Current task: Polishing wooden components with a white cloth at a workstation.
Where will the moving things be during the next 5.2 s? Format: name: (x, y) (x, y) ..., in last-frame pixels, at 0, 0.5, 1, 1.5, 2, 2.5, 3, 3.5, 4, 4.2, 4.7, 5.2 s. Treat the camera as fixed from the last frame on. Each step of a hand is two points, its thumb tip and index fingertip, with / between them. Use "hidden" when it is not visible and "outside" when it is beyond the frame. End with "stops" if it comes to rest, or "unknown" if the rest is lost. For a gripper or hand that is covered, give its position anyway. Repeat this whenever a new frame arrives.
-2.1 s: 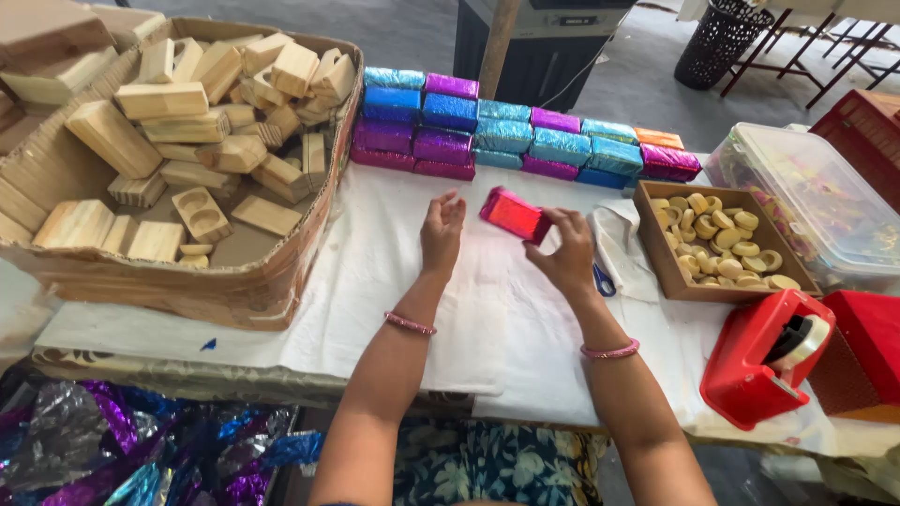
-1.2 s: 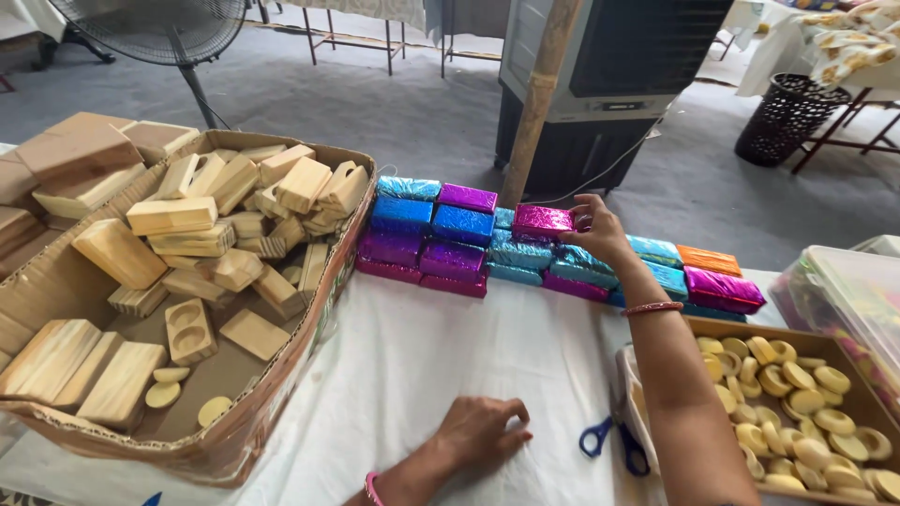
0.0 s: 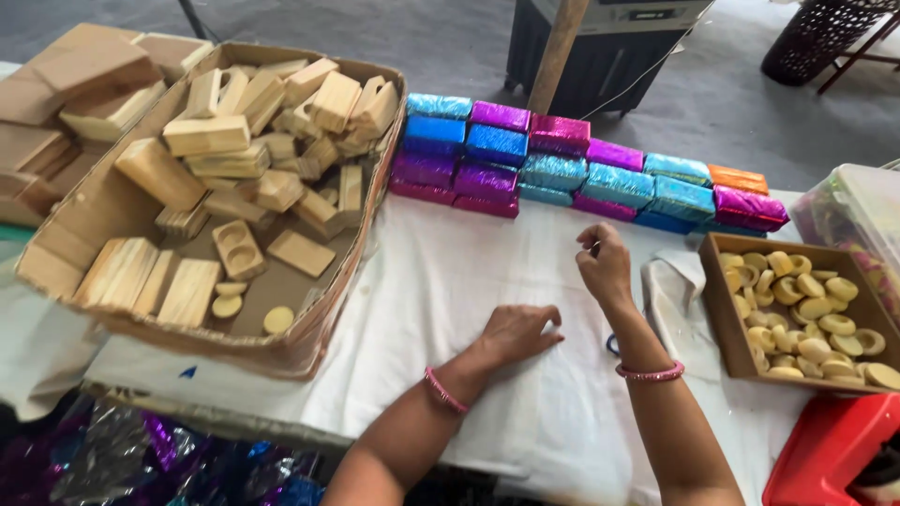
two-hole wooden box with swivel lid: (276, 190) (276, 190) (325, 151) (423, 81) (582, 245) (555, 232) (565, 252) (540, 240) (530, 245) (549, 262) (551, 275) (562, 273)
white polishing cloth: (679, 306) (679, 306) (679, 306) (679, 306) (679, 306) (679, 306) (599, 218) (569, 299) (589, 284) (605, 234) (567, 235) (584, 240)
left hand: (562, 340)/(555, 324) (436, 119)/(428, 102) (318, 159)/(325, 148) (404, 90)/(372, 35) (556, 216)/(565, 210) (513, 203)/(536, 199) (536, 214)/(558, 223) (520, 211)/(546, 211) (502, 207)/(534, 205) (528, 220)/(554, 219) (541, 227)/(564, 218) (551, 233)/(568, 211)
right hand: (584, 253)/(584, 241) (557, 268)/(557, 257) (547, 273)/(541, 266) (543, 268)/(546, 254) (553, 251)/(592, 222) (614, 245)/(636, 224) (610, 246)/(603, 229) (570, 255)/(571, 228) (600, 242)/(611, 238) (612, 251)/(638, 235) (570, 265)/(580, 223) (577, 255)/(584, 227)

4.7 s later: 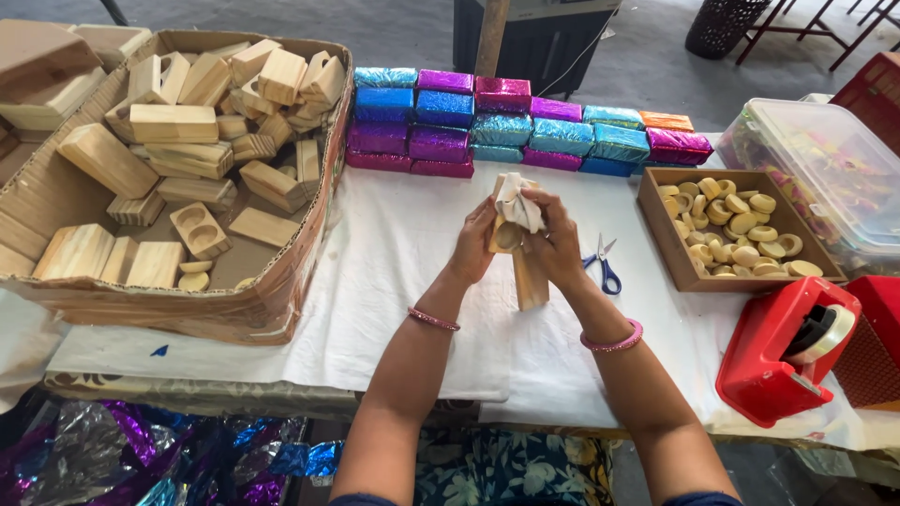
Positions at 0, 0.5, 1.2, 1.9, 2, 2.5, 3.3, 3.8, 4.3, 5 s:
two-hole wooden box with swivel lid: (512, 236) (516, 230) (490, 192) (490, 193) (490, 193) (494, 188) (509, 192) stops
white polishing cloth: (517, 202) (533, 205) (504, 205) (503, 206) (501, 205) (505, 203) (538, 173) (514, 196) (511, 198) (514, 248)
left hand: (491, 202)/(510, 191) (501, 205)/(512, 183) (470, 196)/(493, 189) (470, 198)/(494, 193) (470, 197)/(495, 193) (476, 196)/(498, 193) (501, 199)/(518, 193) (488, 193)/(511, 188) (477, 192)/(499, 188) (499, 214)/(491, 174)
right hand: (524, 232)/(526, 190) (528, 221)/(531, 193) (497, 241)/(492, 212) (499, 236)/(494, 213) (497, 239)/(494, 216) (498, 239)/(492, 215) (506, 231)/(522, 188) (503, 231)/(507, 211) (506, 229)/(505, 207) (536, 207)/(526, 205)

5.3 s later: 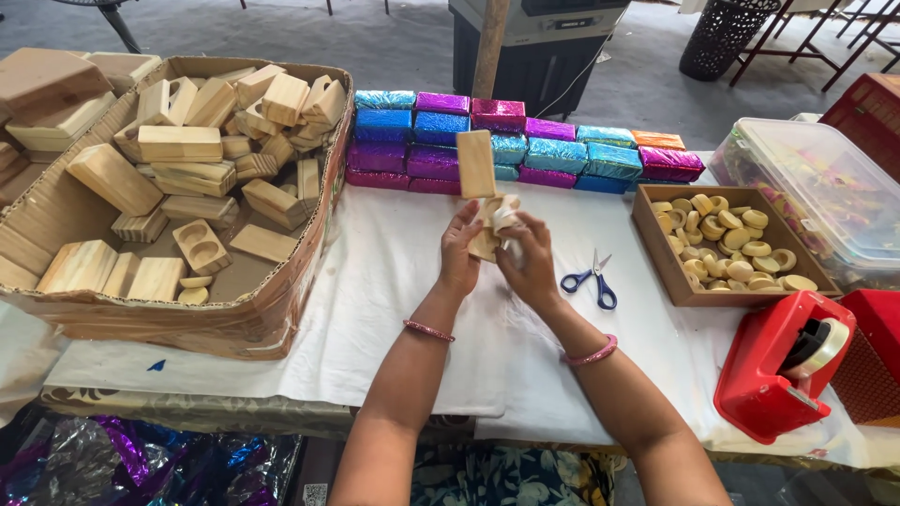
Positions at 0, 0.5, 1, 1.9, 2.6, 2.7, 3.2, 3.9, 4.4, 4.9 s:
two-hole wooden box with swivel lid: (481, 197) (498, 200) (482, 215) (486, 213) (494, 218) (486, 215) (471, 206) (480, 207) (464, 205) (478, 214)
white polishing cloth: (508, 222) (506, 228) (506, 274) (492, 283) (499, 282) (516, 280) (490, 268) (496, 294) (493, 289) (514, 266)
left hand: (477, 221)/(480, 200) (490, 221)/(490, 210) (493, 226)/(491, 210) (498, 230)/(494, 216) (508, 237)/(500, 222) (502, 232)/(497, 216) (486, 220)/(476, 209) (493, 224)/(485, 213) (478, 219)/(474, 206) (493, 225)/(485, 216)
right hand: (500, 248)/(507, 226) (506, 242)/(506, 223) (499, 246)/(494, 236) (495, 240)/(495, 234) (504, 241)/(506, 234) (506, 240)/(501, 243) (484, 261)/(486, 256) (490, 259)/(489, 253) (485, 268)/(483, 262) (511, 237)/(502, 241)

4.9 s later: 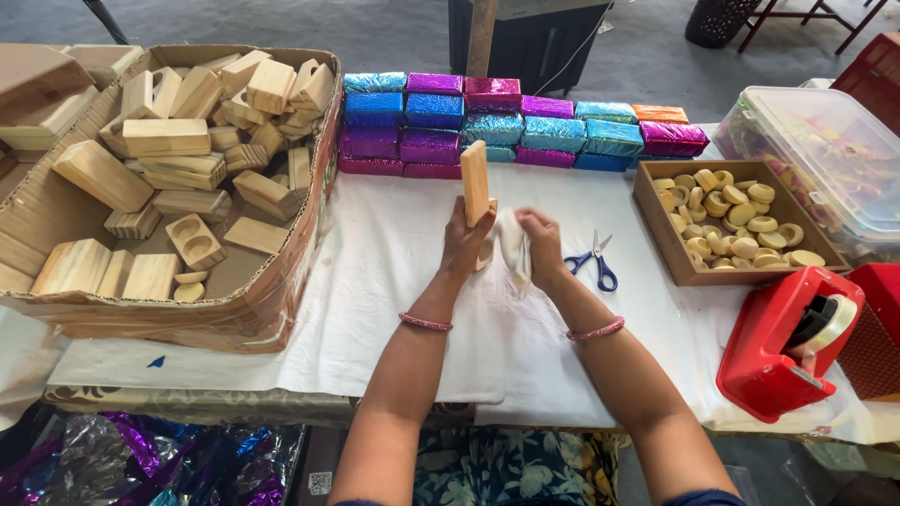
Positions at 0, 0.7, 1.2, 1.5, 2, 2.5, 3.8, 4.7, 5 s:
two-hole wooden box with swivel lid: (477, 200) (493, 203) (482, 197) (486, 203) (474, 199) (455, 201) (489, 215) (483, 211) (487, 208)
white polishing cloth: (515, 253) (519, 268) (504, 228) (511, 219) (497, 236) (497, 249) (521, 211) (523, 225) (532, 199)
left hand: (492, 211)/(484, 202) (505, 221)/(493, 203) (492, 216)/(495, 197) (490, 216)/(500, 197) (480, 212)/(488, 192) (448, 200)/(479, 190) (503, 223)/(509, 223) (488, 208)/(480, 206) (490, 208)/(480, 200)
right hand: (511, 223)/(502, 227) (506, 233)/(497, 234) (494, 243)/(494, 229) (505, 225)/(507, 217) (501, 233)/(506, 224) (499, 241)/(503, 232) (528, 216)/(528, 203) (532, 226)/(524, 221) (533, 223)/(525, 211)

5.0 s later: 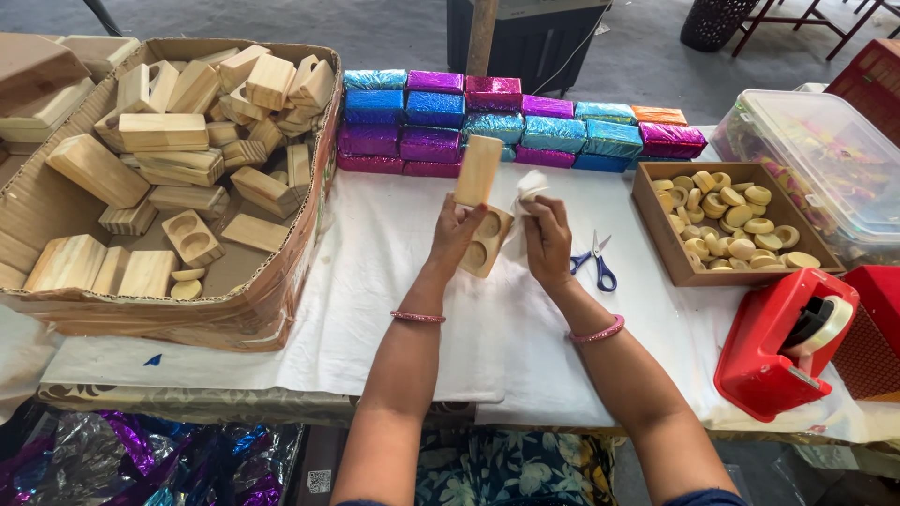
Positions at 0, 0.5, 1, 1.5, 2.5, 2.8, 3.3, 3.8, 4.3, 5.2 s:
two-hole wooden box with swivel lid: (482, 205) (506, 233) (507, 236) (503, 240) (504, 242) (509, 241) (502, 243) (504, 239) stops
white polishing cloth: (527, 197) (520, 183) (533, 176) (511, 182) (514, 185) (546, 172) (519, 183) (524, 179) (506, 192) (534, 180)
left hand: (485, 206)/(475, 197) (514, 250)/(510, 200) (518, 254)/(511, 198) (518, 252)/(509, 195) (516, 254)/(512, 198) (520, 256)/(518, 199) (511, 254)/(507, 200) stops
right hand: (528, 221)/(520, 209) (515, 220)/(522, 191) (510, 220)/(534, 176) (501, 233)/(515, 183) (503, 233)/(511, 190) (510, 221)/(528, 180) (497, 230)/(504, 196) (505, 221)/(512, 189) (497, 229)/(499, 206) (511, 218)/(523, 186)

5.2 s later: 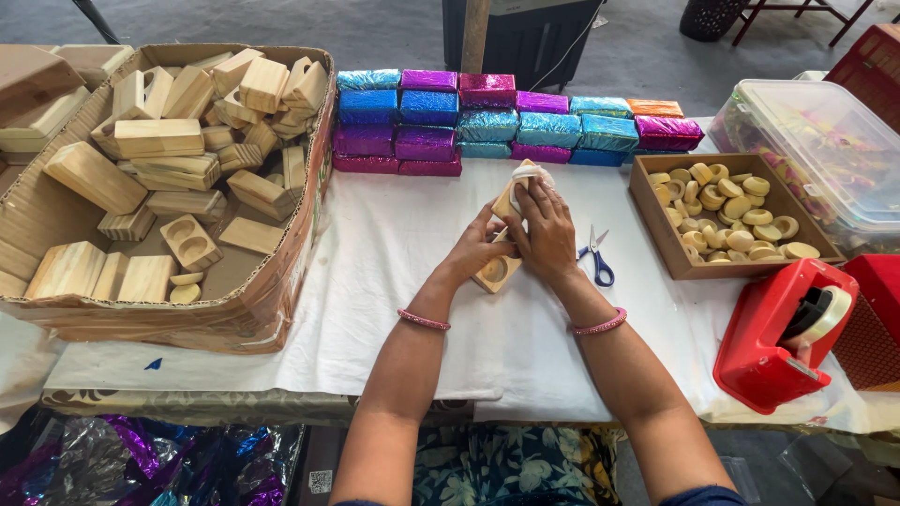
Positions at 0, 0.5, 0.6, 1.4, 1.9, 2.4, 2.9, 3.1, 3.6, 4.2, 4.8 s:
two-hole wooden box with swivel lid: (505, 231) (505, 230) (505, 228) (505, 227) (477, 192) (472, 198) stops
white polishing cloth: (533, 176) (532, 172) (528, 175) (545, 173) (506, 202) (500, 198) (501, 204) (497, 207) (499, 212) (499, 277) (488, 282)
left hand: (515, 247)/(506, 194) (516, 246)/(505, 194) (515, 246)/(506, 194) (514, 242)/(502, 190) (485, 205)/(470, 179) (500, 216)/(475, 180) (505, 222)/(476, 184) (501, 220)/(475, 188) (501, 218)/(478, 190) (501, 216)/(480, 189) (495, 212)/(476, 186)
right hand: (511, 214)/(522, 182) (510, 214)/(520, 183) (508, 216)/(521, 181) (529, 202)/(532, 177) (494, 238)/(491, 215) (494, 231)/(489, 215) (499, 235)/(491, 221) (490, 236)/(486, 218) (493, 236)/(484, 220) (490, 232)/(481, 221) (493, 230)/(482, 212)

